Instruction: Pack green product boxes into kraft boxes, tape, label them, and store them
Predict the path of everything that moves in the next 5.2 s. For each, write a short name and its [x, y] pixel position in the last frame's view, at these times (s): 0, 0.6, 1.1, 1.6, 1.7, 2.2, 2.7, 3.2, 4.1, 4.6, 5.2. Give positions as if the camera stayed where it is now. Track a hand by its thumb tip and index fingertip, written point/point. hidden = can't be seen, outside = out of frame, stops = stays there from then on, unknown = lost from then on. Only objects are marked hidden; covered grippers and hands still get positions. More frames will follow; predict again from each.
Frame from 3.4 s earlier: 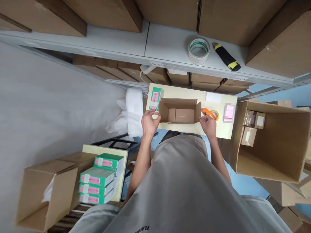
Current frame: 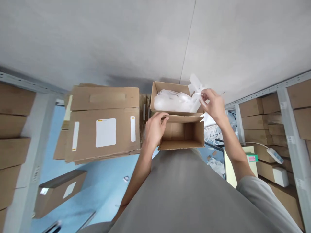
small kraft box: [181, 133] [176, 130] [181, 131] [179, 133] [180, 133] [180, 130] [180, 130] [181, 128] [189, 138] [218, 181] [233, 182]
white foam padding strips: [196, 93] [190, 121] [175, 128] [175, 129] [175, 129] [175, 129] [175, 129] hidden hidden hidden hidden
white foam padding strips: hidden hidden hidden [185, 98] [185, 100] [190, 102] [178, 128] [177, 129] [196, 146] [222, 193] [236, 190]
left hand: [166, 118]/[170, 116] [163, 118]/[166, 113] [162, 118]/[165, 113] [160, 120]/[159, 114] [160, 121]/[159, 114] [163, 118]/[164, 112] [163, 118]/[164, 112] [162, 126]/[154, 113] [178, 147]/[176, 147] [220, 180]/[219, 179] [245, 185]/[244, 184]
right hand: [201, 97]/[199, 95] [191, 132]/[189, 133] [187, 131]/[185, 134] [186, 110]/[183, 104] [185, 108]/[184, 105] [195, 101]/[197, 105] [188, 132]/[190, 134] [200, 127]/[203, 126] [218, 157]/[217, 161] [241, 226]/[238, 229] [251, 220]/[248, 220]

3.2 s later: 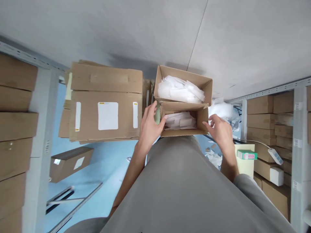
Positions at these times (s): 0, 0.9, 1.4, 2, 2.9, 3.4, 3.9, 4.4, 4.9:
small kraft box: [184, 120] [191, 130] [215, 173] [228, 175] [236, 174] [236, 178] [241, 183] [236, 182] [236, 179]
green product box: [247, 155] [247, 155] [247, 155] [247, 155] [247, 155] [247, 155] [257, 174] [272, 199] [249, 190]
white foam padding strips: [180, 120] [198, 140] [218, 185] [230, 183] [238, 179] [236, 177] [235, 177] hidden hidden
left hand: [165, 116]/[158, 101] [180, 139]/[178, 138] [218, 174]/[217, 173] [240, 181]/[239, 179] [256, 176]/[252, 171] [242, 160]/[243, 152] unknown
right hand: [205, 121]/[208, 120] [219, 153]/[218, 156] [232, 216]/[228, 217] [241, 210]/[237, 210] [247, 209]/[245, 213] [256, 215]/[252, 218] [275, 221]/[270, 215] [259, 204]/[255, 200] [244, 198]/[251, 193]

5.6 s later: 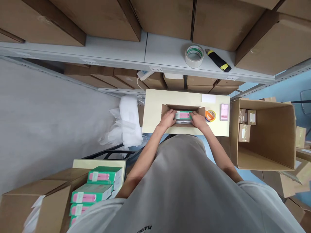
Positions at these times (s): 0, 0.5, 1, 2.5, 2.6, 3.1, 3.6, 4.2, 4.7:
small kraft box: [183, 117] [183, 116] [180, 124] outside outside outside outside outside outside
green product box: [184, 116] [184, 116] [179, 126] outside outside stops
white foam padding strips: hidden hidden hidden hidden hidden [31, 212] [19, 223] outside outside
left hand: [174, 119]/[177, 115] [165, 119]/[164, 117] [159, 129]/[159, 132] outside outside outside outside outside outside
right hand: [193, 120]/[190, 115] [200, 118]/[204, 119] [202, 126]/[202, 128] outside outside [18, 217]/[23, 209] [4, 226]/[15, 218] outside outside

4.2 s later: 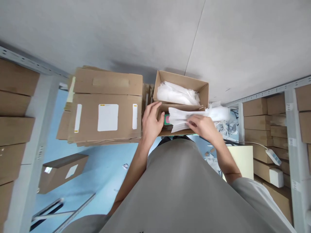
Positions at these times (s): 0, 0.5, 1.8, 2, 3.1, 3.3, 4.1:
small kraft box: [181, 121] [179, 121] [178, 126] [179, 122] [180, 122] [182, 127] [227, 176]
green product box: [169, 120] [169, 120] hidden hidden [192, 116] [194, 124] [230, 179]
white foam padding strips: hidden hidden [180, 112] [180, 120] [178, 123] [179, 131] [225, 177]
left hand: [162, 112]/[163, 103] [161, 112]/[162, 103] [161, 113]/[160, 104] [161, 113]/[161, 104] [158, 127]/[153, 128] [159, 134]/[155, 135] [217, 165]/[216, 165]
right hand: [188, 122]/[188, 123] [187, 114]/[185, 115] [203, 118]/[200, 120] [198, 123]/[195, 125] [204, 127]/[203, 127] [206, 136]/[205, 136] [239, 198]/[232, 197]

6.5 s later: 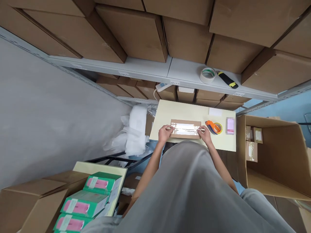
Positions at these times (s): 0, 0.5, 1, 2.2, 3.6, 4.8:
orange and blue tape dispenser: [213, 127] [213, 127] [214, 127] [199, 120] [190, 135] [190, 126]
left hand: [173, 128]/[173, 128] [175, 125]/[172, 122] [175, 126]/[172, 120] [183, 124]/[184, 123] [176, 127]/[176, 128] [173, 124]/[172, 127]
right hand: [197, 129]/[199, 129] [200, 127]/[202, 123] [206, 127]/[206, 126] [197, 128]/[196, 124] [189, 141]/[192, 139] [187, 130]/[194, 130]

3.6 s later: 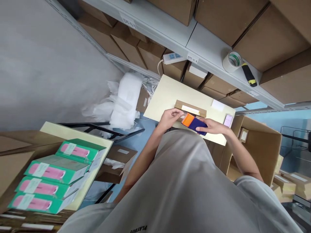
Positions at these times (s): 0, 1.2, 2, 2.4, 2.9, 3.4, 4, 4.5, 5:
orange and blue tape dispenser: [195, 124] [194, 113] [195, 113] [200, 113] [222, 122] [206, 121] [210, 121] stops
left hand: [184, 111]/[180, 113] [175, 107]/[172, 110] [173, 110]/[170, 110] [179, 109]/[173, 109] [175, 109]/[171, 109] [174, 109]/[172, 109] [175, 109]/[173, 108] [178, 111]/[175, 110] [181, 113]/[176, 107]
right hand: [195, 129]/[195, 127] [193, 118]/[197, 119] [192, 117]/[197, 119] [197, 117]/[200, 120] [220, 126]/[222, 127] [204, 125]/[205, 125] [208, 125]/[208, 123] unknown

